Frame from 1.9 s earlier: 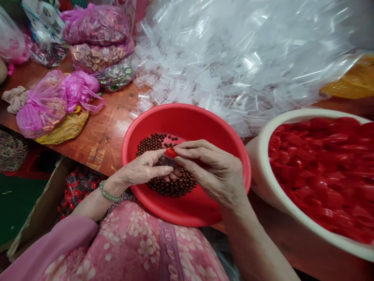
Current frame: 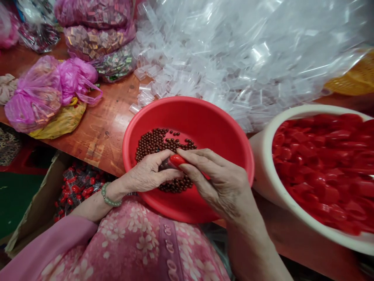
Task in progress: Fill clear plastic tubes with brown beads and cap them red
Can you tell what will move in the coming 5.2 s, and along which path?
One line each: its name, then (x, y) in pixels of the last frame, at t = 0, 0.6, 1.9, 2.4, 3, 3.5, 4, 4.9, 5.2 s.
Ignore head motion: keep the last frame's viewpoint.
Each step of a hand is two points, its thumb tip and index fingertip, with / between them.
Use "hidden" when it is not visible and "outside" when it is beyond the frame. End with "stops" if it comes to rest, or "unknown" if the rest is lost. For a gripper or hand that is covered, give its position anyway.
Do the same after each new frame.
clear plastic tube: (167, 164) (165, 162) (164, 159) (170, 172) hidden hidden hidden hidden hidden
red plastic cap: (177, 159) (173, 152) (168, 152) (135, 167) (100, 183) hidden hidden hidden hidden
left hand: (190, 174)/(180, 169) (186, 175)/(181, 163) (187, 169)/(175, 167) (175, 143)/(182, 174) (98, 179)/(104, 187) (129, 119)/(136, 116) unknown
right hand: (183, 166)/(171, 153) (178, 157)/(176, 145) (156, 179)/(167, 146) (162, 173)/(172, 149) (154, 168)/(152, 153) (151, 145)/(161, 140) (142, 177)/(151, 180) (209, 107)/(192, 125) (208, 116)/(196, 129)

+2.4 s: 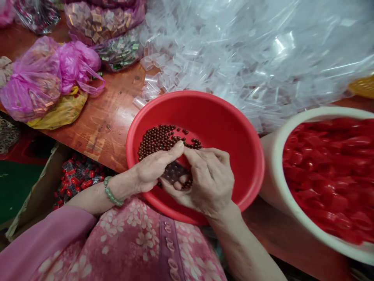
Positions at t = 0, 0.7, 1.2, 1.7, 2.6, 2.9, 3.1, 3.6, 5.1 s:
red plastic cap: (136, 164) (99, 178) hidden hidden hidden hidden hidden hidden hidden
clear plastic tube: hidden hidden hidden hidden (175, 154) (176, 153) (173, 151) (182, 157) (210, 155)
left hand: (181, 140)/(186, 174) (97, 174)/(103, 183) (132, 113)/(140, 109) unknown
right hand: (165, 172)/(178, 147) (156, 166)/(154, 150) (153, 140)/(164, 136) (143, 173)/(151, 177) (225, 102)/(202, 122) (223, 113)/(206, 127) (218, 117)/(208, 129) (215, 122)/(200, 129) unknown

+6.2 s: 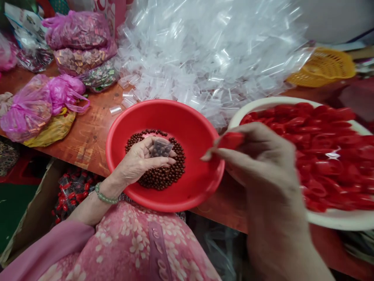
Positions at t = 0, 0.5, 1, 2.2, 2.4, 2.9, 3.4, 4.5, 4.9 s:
clear plastic tube: (161, 148) (143, 148) (141, 148) (152, 157) (152, 158) (148, 153) (150, 159) (149, 155) (148, 149)
red plastic cap: (230, 140) (165, 156) (161, 155) (159, 150) (158, 150) (153, 145) (151, 151) (151, 142) (151, 136)
left hand: (172, 162)/(169, 147) (161, 151)/(153, 149) (154, 151)/(149, 150) (161, 164)/(159, 160) (162, 164)/(157, 161) (167, 157)/(158, 156) (163, 154)/(160, 162) (125, 122)/(143, 139) (132, 130)/(154, 149)
right hand: (213, 148)/(226, 140) (164, 159)/(157, 152) (170, 165)/(162, 151) (159, 156)/(160, 150) (159, 156)/(158, 151) (146, 164)/(150, 138) (143, 169)/(149, 146) (150, 158)/(157, 131) (143, 158)/(145, 130)

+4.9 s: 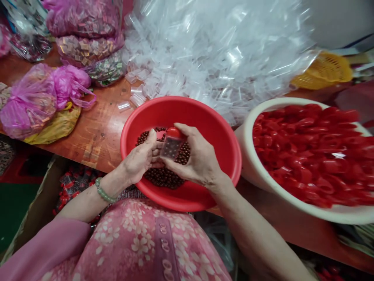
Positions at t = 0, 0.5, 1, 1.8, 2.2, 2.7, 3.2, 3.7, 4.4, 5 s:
clear plastic tube: (171, 148) (167, 162) (124, 189) hidden hidden hidden hidden hidden hidden hidden
red plastic cap: (174, 133) (170, 148) (125, 176) hidden hidden hidden hidden hidden hidden hidden
clear plastic tube: hidden hidden hidden (123, 105) (123, 105) (141, 112) (182, 129) (176, 146) stops
handful of brown beads: hidden hidden hidden hidden (158, 168) (181, 136) (189, 133) (193, 136) (196, 134) (189, 139)
left hand: (153, 127)/(176, 148) (167, 135)/(182, 150) (120, 169)/(133, 182) (82, 180)/(79, 186) (123, 109)/(122, 102) (116, 105)/(115, 95) (183, 132)/(172, 119) (172, 154)/(179, 139) (173, 156)/(178, 141) (172, 155)/(176, 142)
right hand: (163, 157)/(169, 127) (160, 168)/(164, 142) (145, 183)/(136, 158) (143, 168)/(147, 165) (141, 162)/(149, 169) (176, 115)/(168, 132) (206, 114)/(194, 122) (199, 123)/(199, 122) (206, 121)/(201, 123) (199, 131)/(202, 126)

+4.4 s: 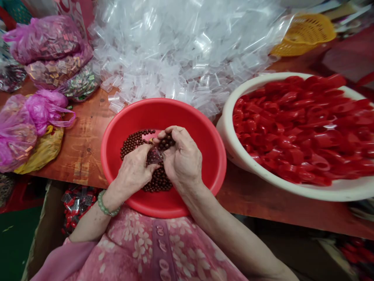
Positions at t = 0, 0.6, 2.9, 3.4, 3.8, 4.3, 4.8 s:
clear plastic tube: (154, 156) (152, 156) (139, 154) (143, 156) (139, 163) (131, 161) (132, 159)
red plastic cap: hidden hidden hidden (240, 142) (155, 156) (151, 159) (149, 158)
handful of brown beads: (166, 143) (161, 149) hidden hidden hidden hidden hidden
left hand: (155, 164)/(156, 149) (154, 164)/(155, 150) (153, 158)/(152, 154) (158, 161)/(153, 153) (159, 173)/(152, 158) (144, 163)/(144, 158) (140, 161)/(143, 156)
right hand: (172, 129)/(168, 132) (169, 139)/(169, 135) unknown

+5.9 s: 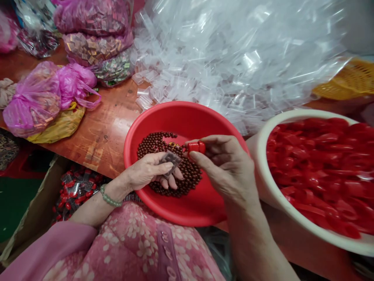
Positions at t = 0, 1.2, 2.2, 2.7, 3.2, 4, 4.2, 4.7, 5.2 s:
clear plastic tube: (169, 162) (170, 166) (167, 162) (169, 166) (168, 161) (164, 156) (165, 154) (163, 152) (160, 152)
red plastic cap: (196, 148) hidden (186, 152) (183, 156) (188, 163) (196, 141) (192, 142) (175, 139) (165, 142)
left hand: (181, 165)/(179, 170) (181, 174)/(183, 170) (180, 171)/(178, 166) (181, 176)/(176, 174) (180, 172)/(177, 167) (175, 164)/(176, 154) (176, 162)/(178, 152) (178, 158)/(176, 152) (176, 158)/(170, 159)
right hand: (189, 153)/(196, 141) (201, 162)/(187, 152) (187, 157)/(184, 144) (189, 165)/(173, 162) (191, 166)/(183, 170) (193, 146)/(199, 132) (191, 148)/(196, 133) (176, 145)/(176, 129) (163, 156)/(161, 135)

